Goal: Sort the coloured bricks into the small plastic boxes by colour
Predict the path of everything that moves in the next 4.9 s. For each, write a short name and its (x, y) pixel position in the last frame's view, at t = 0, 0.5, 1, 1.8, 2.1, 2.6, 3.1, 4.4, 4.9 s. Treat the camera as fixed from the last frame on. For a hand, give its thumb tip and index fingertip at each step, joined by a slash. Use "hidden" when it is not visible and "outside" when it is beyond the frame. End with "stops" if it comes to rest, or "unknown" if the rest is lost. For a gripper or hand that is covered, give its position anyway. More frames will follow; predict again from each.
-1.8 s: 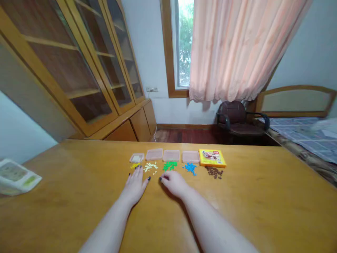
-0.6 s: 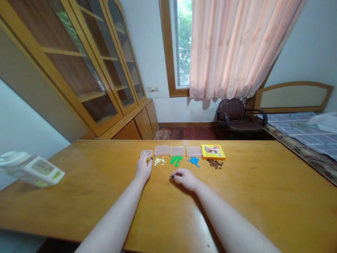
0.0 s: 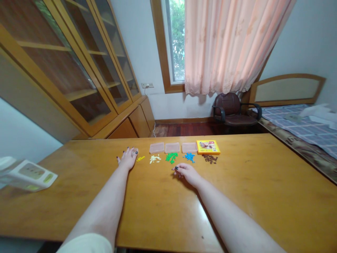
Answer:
small clear plastic box with white label: (132, 152) (135, 162) (179, 158) (176, 161) (178, 161) (179, 161) (179, 161) (179, 162) (188, 156)
left hand: (137, 153)/(134, 148) (141, 162)/(133, 154) (183, 165)/(174, 149) (171, 156)/(177, 152) (176, 157)/(178, 154) (177, 158)/(176, 154) (178, 158)/(177, 154) (151, 159)/(145, 153) (147, 179)/(141, 168)
right hand: (176, 168)/(174, 170) (176, 165)/(173, 167) (181, 157)/(179, 158) (175, 165)/(174, 161) (177, 161)/(174, 163) (181, 160)/(181, 156) (182, 160)/(181, 154) (191, 152)/(188, 154) (196, 152)/(194, 155)

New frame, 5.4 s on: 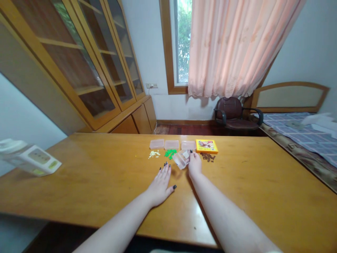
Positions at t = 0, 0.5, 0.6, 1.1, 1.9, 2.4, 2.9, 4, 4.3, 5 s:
small clear plastic box with white label: (182, 160) (183, 158) (183, 158) (189, 160) (188, 158) (188, 159) (190, 157) (191, 160) stops
left hand: (173, 185)/(170, 167) (140, 164)/(139, 156) (144, 169)/(143, 159) (182, 184)/(181, 166) (180, 156)/(182, 153) (181, 155)/(183, 160) (185, 155)/(190, 153) (181, 155)/(181, 156) (183, 156)/(183, 156) (180, 169)/(180, 168)
right hand: (191, 151)/(189, 155) (192, 152)/(190, 155) (193, 152)/(191, 155) (186, 154)/(187, 155) (200, 147)/(200, 144) (197, 150)/(196, 148) (196, 152)/(194, 152) stops

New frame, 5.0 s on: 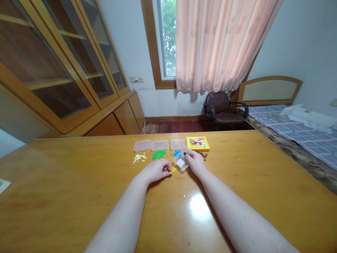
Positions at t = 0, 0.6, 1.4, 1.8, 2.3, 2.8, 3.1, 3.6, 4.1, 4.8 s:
left hand: (169, 174)/(169, 172) (169, 171)/(168, 172) (168, 172)/(167, 172) (169, 162)/(170, 163) (168, 168)/(171, 169) (167, 169)/(170, 169) (167, 170)/(169, 171) (169, 160)/(171, 158) (159, 194)/(159, 183) (162, 186)/(158, 179)

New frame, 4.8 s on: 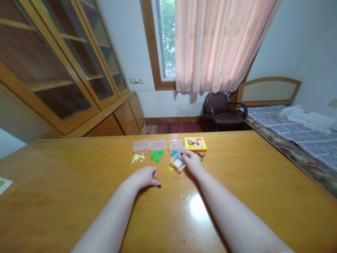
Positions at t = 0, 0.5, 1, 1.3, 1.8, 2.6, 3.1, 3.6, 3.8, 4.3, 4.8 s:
bunch of yellow bricks: (171, 169) (171, 169) (172, 170) (171, 170) (171, 170) (168, 166) (181, 167) stops
left hand: (160, 185)/(156, 179) (173, 173)/(169, 171) (171, 172)/(170, 171) (171, 170)/(170, 171) (169, 171)/(168, 171) (166, 169)/(164, 169) (167, 163)/(167, 160) (169, 167)/(169, 167) (167, 165)/(167, 166) (168, 162)/(171, 156) (169, 175)/(170, 174)

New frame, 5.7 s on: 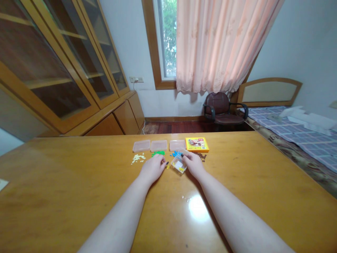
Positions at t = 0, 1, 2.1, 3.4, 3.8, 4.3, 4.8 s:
small clear plastic box with white label: (179, 166) (178, 167) (175, 162) (167, 153) (120, 150) (113, 153) (113, 153)
bunch of yellow bricks: (181, 169) (181, 171) hidden (171, 155) (125, 153) (120, 153) (115, 154)
left hand: (166, 162)/(165, 163) (169, 160)/(170, 159) (175, 169)/(173, 150) (161, 152)/(160, 143) (117, 149)/(113, 145) (132, 152)/(129, 155) (144, 152)/(143, 144)
right hand: (184, 157)/(180, 154) (183, 158)/(179, 157) (178, 161)/(175, 158) (177, 162)/(176, 163) stops

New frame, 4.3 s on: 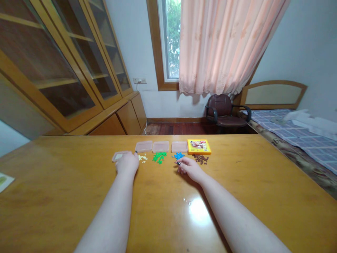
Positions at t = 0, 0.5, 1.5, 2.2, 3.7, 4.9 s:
clear pinkish plastic box: (144, 146) (144, 146) (139, 149) (142, 166) (185, 151) (180, 153)
bunch of cream bricks: (143, 158) hidden hidden (151, 170) hidden (172, 182)
left hand: (134, 153)/(131, 155) (146, 153)/(145, 144) (146, 153)/(144, 145) (154, 177)/(151, 161) (170, 189)/(171, 172) (171, 167)/(169, 156)
right hand: (179, 165)/(177, 164) (179, 165)/(177, 164) (179, 165)/(176, 165) (179, 165)/(177, 164) (185, 158)/(187, 148) (184, 160)/(183, 149)

